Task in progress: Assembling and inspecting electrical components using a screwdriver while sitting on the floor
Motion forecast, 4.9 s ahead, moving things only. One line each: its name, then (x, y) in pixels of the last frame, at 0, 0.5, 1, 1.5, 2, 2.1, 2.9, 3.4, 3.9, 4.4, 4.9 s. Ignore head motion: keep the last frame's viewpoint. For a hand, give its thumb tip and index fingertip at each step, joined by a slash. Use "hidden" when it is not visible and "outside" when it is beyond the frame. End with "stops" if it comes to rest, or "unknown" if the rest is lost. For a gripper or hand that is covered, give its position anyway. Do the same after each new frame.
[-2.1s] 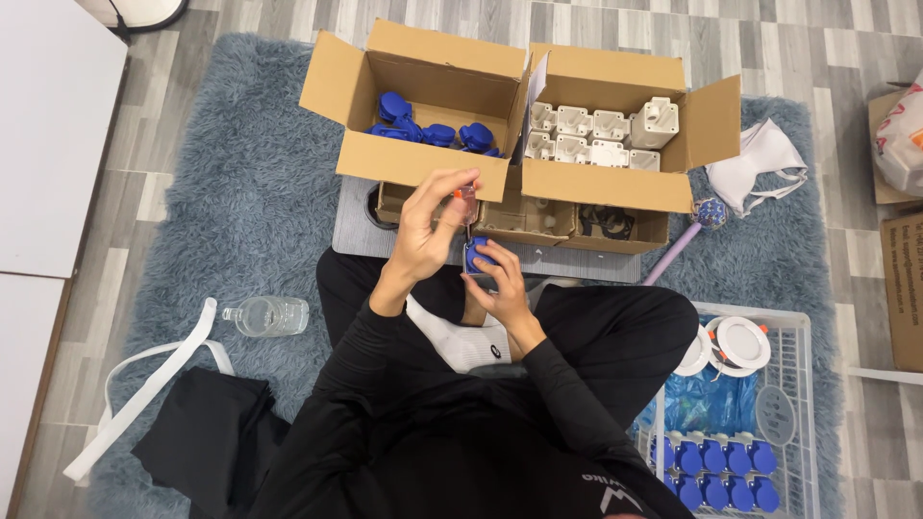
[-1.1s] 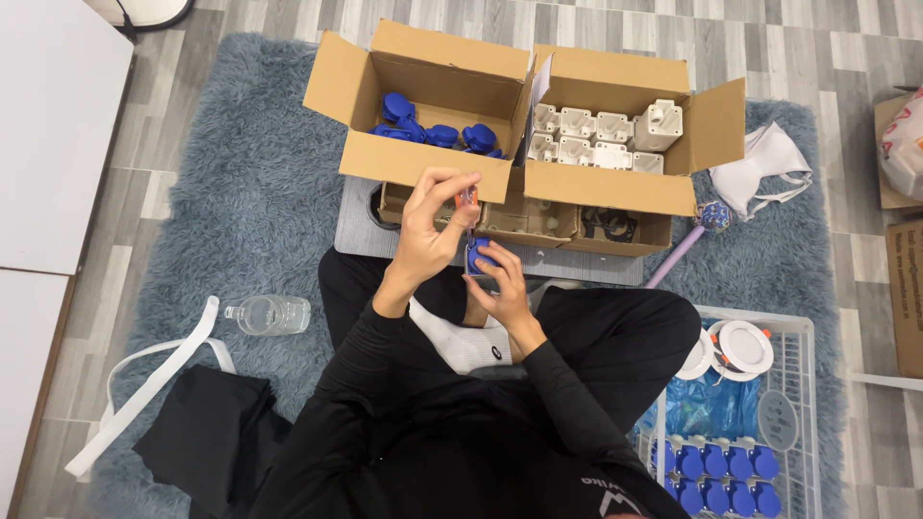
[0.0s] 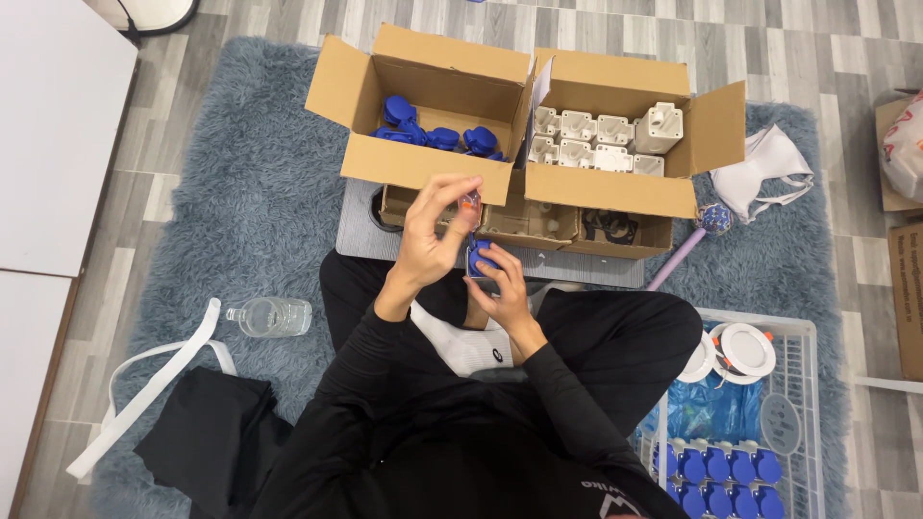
orange-handled screwdriver: (470, 209) (471, 209) (472, 207) (475, 214) (480, 217) (481, 218) (390, 190) (378, 191) (405, 189) (417, 188) (390, 199)
left hand: (474, 212)/(483, 179) (471, 209)/(483, 177) (486, 213)/(485, 178) (496, 223)/(488, 186) (490, 223)/(496, 191) (489, 223)/(498, 197) (410, 197)/(366, 158) (397, 193)/(348, 167) (421, 197)/(384, 170) (430, 191)/(402, 162) (407, 201)/(372, 176)

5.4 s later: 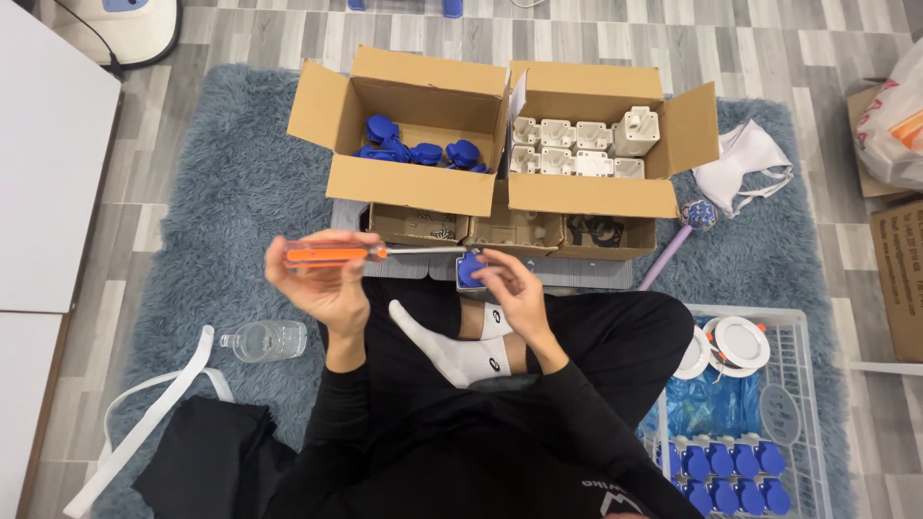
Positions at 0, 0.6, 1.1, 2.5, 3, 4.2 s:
orange-handled screwdriver: (353, 254) (394, 254) (396, 254) (399, 257) (406, 251) (449, 247)
left hand: (359, 253)/(274, 234) (404, 258)/(332, 227) (405, 257)/(334, 227) (413, 261)/(367, 220) (420, 258)/(376, 218) (468, 259)/(439, 221)
right hand: (483, 276)/(483, 249) (497, 267)/(494, 253) (500, 268)/(504, 256) (466, 284)/(463, 273) (466, 281)/(463, 272) (479, 281)/(484, 272)

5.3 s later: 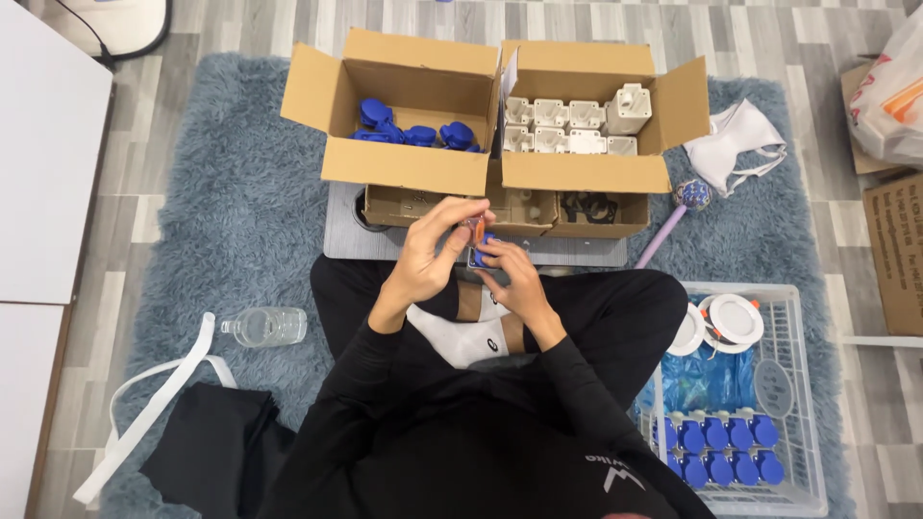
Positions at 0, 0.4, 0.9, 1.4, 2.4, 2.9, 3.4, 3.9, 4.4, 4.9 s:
left hand: (475, 230)/(492, 202) (482, 239)/(491, 209) (482, 244)/(489, 213) (485, 247)/(489, 215) (484, 243)/(489, 212) (476, 240)/(487, 213) (470, 235)/(485, 209) (471, 235)/(486, 209) (476, 238)/(483, 209) (482, 242)/(482, 209)

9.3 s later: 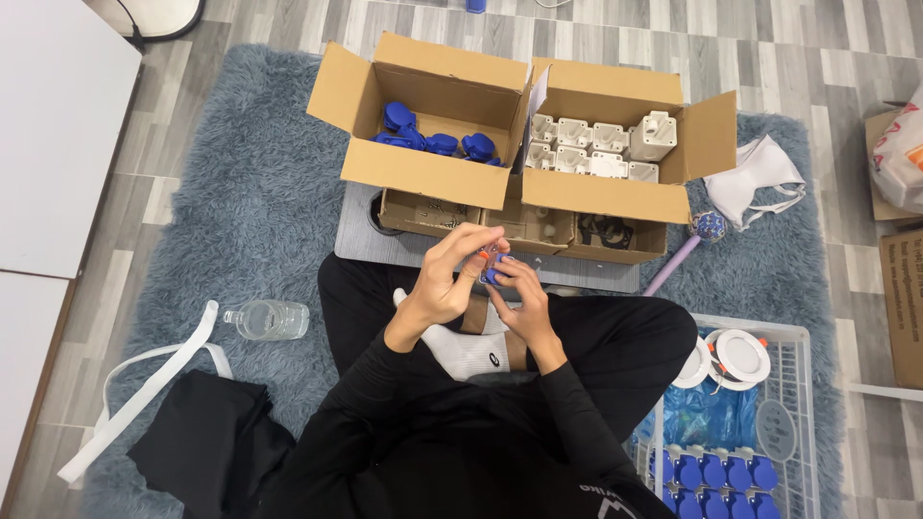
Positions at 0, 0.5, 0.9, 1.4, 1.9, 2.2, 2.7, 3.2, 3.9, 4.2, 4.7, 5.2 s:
orange-handled screwdriver: (486, 255) (486, 256) (486, 253) (488, 253) (486, 254) (487, 256) (484, 253) (486, 253) (489, 256) (489, 253) (488, 257) (484, 276)
left hand: (490, 256)/(510, 231) (490, 257)/(507, 231) (498, 261)/(503, 228) (500, 260)/(505, 230) (501, 262)/(503, 230) (486, 255)/(510, 234) (486, 255)/(506, 230) (486, 255)/(505, 230) (496, 262)/(507, 233) (493, 258)/(506, 230) (491, 259)/(509, 234) (497, 289)/(502, 251)

